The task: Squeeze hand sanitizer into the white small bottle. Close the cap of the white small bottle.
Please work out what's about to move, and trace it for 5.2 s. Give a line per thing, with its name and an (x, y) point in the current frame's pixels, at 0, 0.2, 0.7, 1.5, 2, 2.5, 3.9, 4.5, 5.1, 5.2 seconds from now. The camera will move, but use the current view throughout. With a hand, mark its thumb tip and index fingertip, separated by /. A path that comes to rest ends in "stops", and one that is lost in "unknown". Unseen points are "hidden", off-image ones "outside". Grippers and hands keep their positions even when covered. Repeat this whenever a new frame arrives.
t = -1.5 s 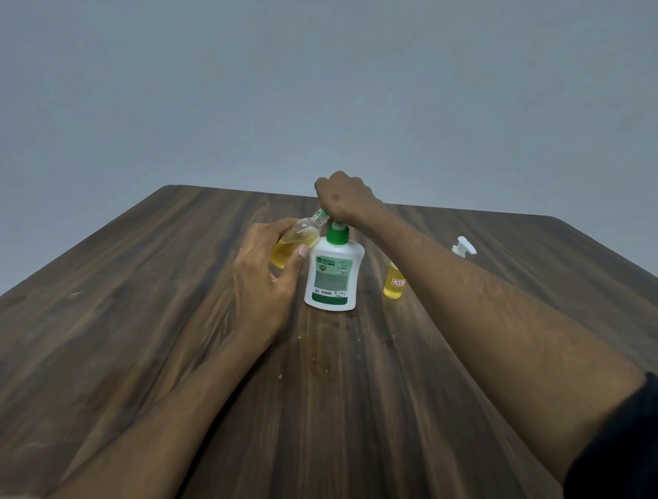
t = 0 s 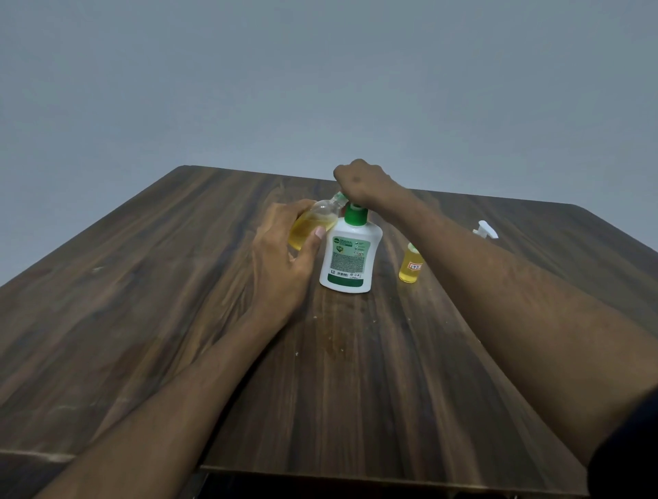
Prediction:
small clear oval bottle: (313, 223) (314, 222) (314, 221) (315, 223) (315, 222) (314, 223) (313, 210) (497, 328) (480, 330) (480, 330)
small white bottle cap: hidden hidden (485, 338) (485, 338) (485, 338) (485, 338) (485, 338) (510, 328) (535, 298) (533, 289)
left hand: (315, 228)/(312, 208) (316, 227)/(311, 207) (316, 226)/(310, 207) (315, 224)/(312, 208) (316, 226)/(312, 207) (318, 226)/(315, 207) (314, 213)/(313, 202) (504, 334)/(496, 316) (477, 336)/(478, 322) (478, 335)/(475, 320)
right hand: (345, 174)/(347, 185) (343, 171)/(346, 184) (342, 168)/(344, 178) (340, 171)/(341, 185) (338, 167)/(337, 190) (336, 164)/(332, 192) (494, 337)/(497, 306) (520, 336)/(509, 318) (544, 311)/(538, 291) (543, 301)/(533, 279)

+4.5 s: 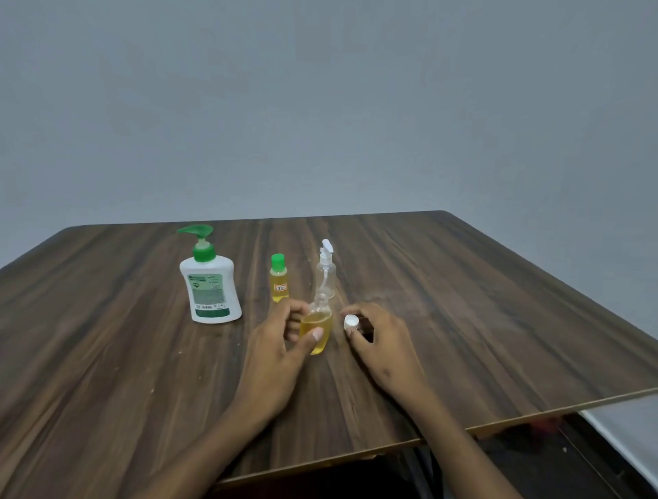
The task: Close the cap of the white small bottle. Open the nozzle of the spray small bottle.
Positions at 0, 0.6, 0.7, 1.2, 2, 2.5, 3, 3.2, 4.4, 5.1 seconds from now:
small clear oval bottle: (317, 325) (297, 340) (297, 341) (292, 343) (287, 345) (286, 345) (288, 345) (286, 343) (282, 287) (281, 285)
small white bottle cap: (352, 323) (350, 296) (340, 290) (313, 293) (301, 305) (304, 309) (302, 309) (296, 308) (289, 262) (286, 260)
left hand: (322, 329)/(315, 315) (315, 335)/(312, 324) (316, 335)/(311, 322) (317, 333)/(312, 320) (316, 334)/(310, 309) (315, 334)/(311, 321) (314, 334)/(311, 320) (310, 333)/(307, 318) (290, 310)/(290, 285) (294, 312)/(296, 291)
right hand: (352, 329)/(342, 315) (353, 304)/(344, 289) (344, 296)/(332, 281) (321, 295)/(308, 293) (290, 304)/(327, 299) (319, 310)/(321, 299) (310, 304)/(307, 299) (312, 316)/(309, 295) (309, 292)/(306, 278) (322, 279)/(334, 255)

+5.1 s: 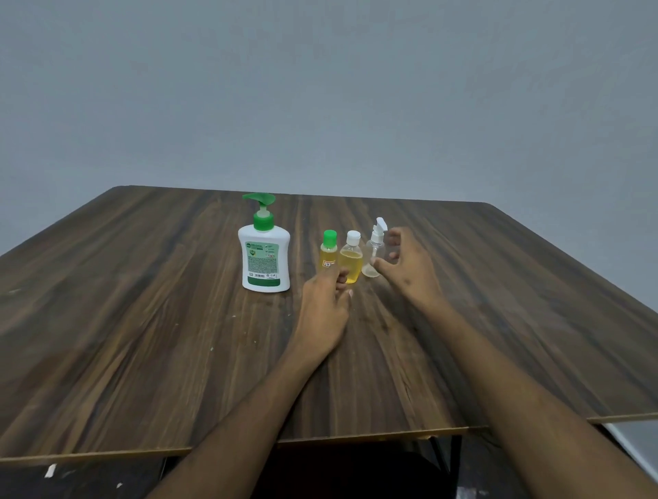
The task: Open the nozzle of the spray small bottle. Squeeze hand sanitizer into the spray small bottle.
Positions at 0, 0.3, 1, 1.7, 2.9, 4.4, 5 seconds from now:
small clear spray bottle: (372, 259) (376, 261) (364, 324) (324, 330) (319, 326) (313, 321) (280, 298)
white pump nozzle with tube: (378, 231) (386, 235) (383, 283) (328, 302) (322, 294) (435, 258) (391, 293)
left hand: (345, 291)/(347, 271) (345, 291)/(349, 272) (371, 338)/(362, 298) (330, 339)/(329, 316) (330, 331)/(323, 307) (326, 330)/(322, 302) (292, 304)/(280, 280)
right hand: (374, 261)/(387, 237) (377, 256)/(383, 241) (368, 313)/(370, 285) (315, 314)/(331, 300) (311, 307)/(324, 280) (433, 266)/(446, 233) (398, 300)/(393, 271)

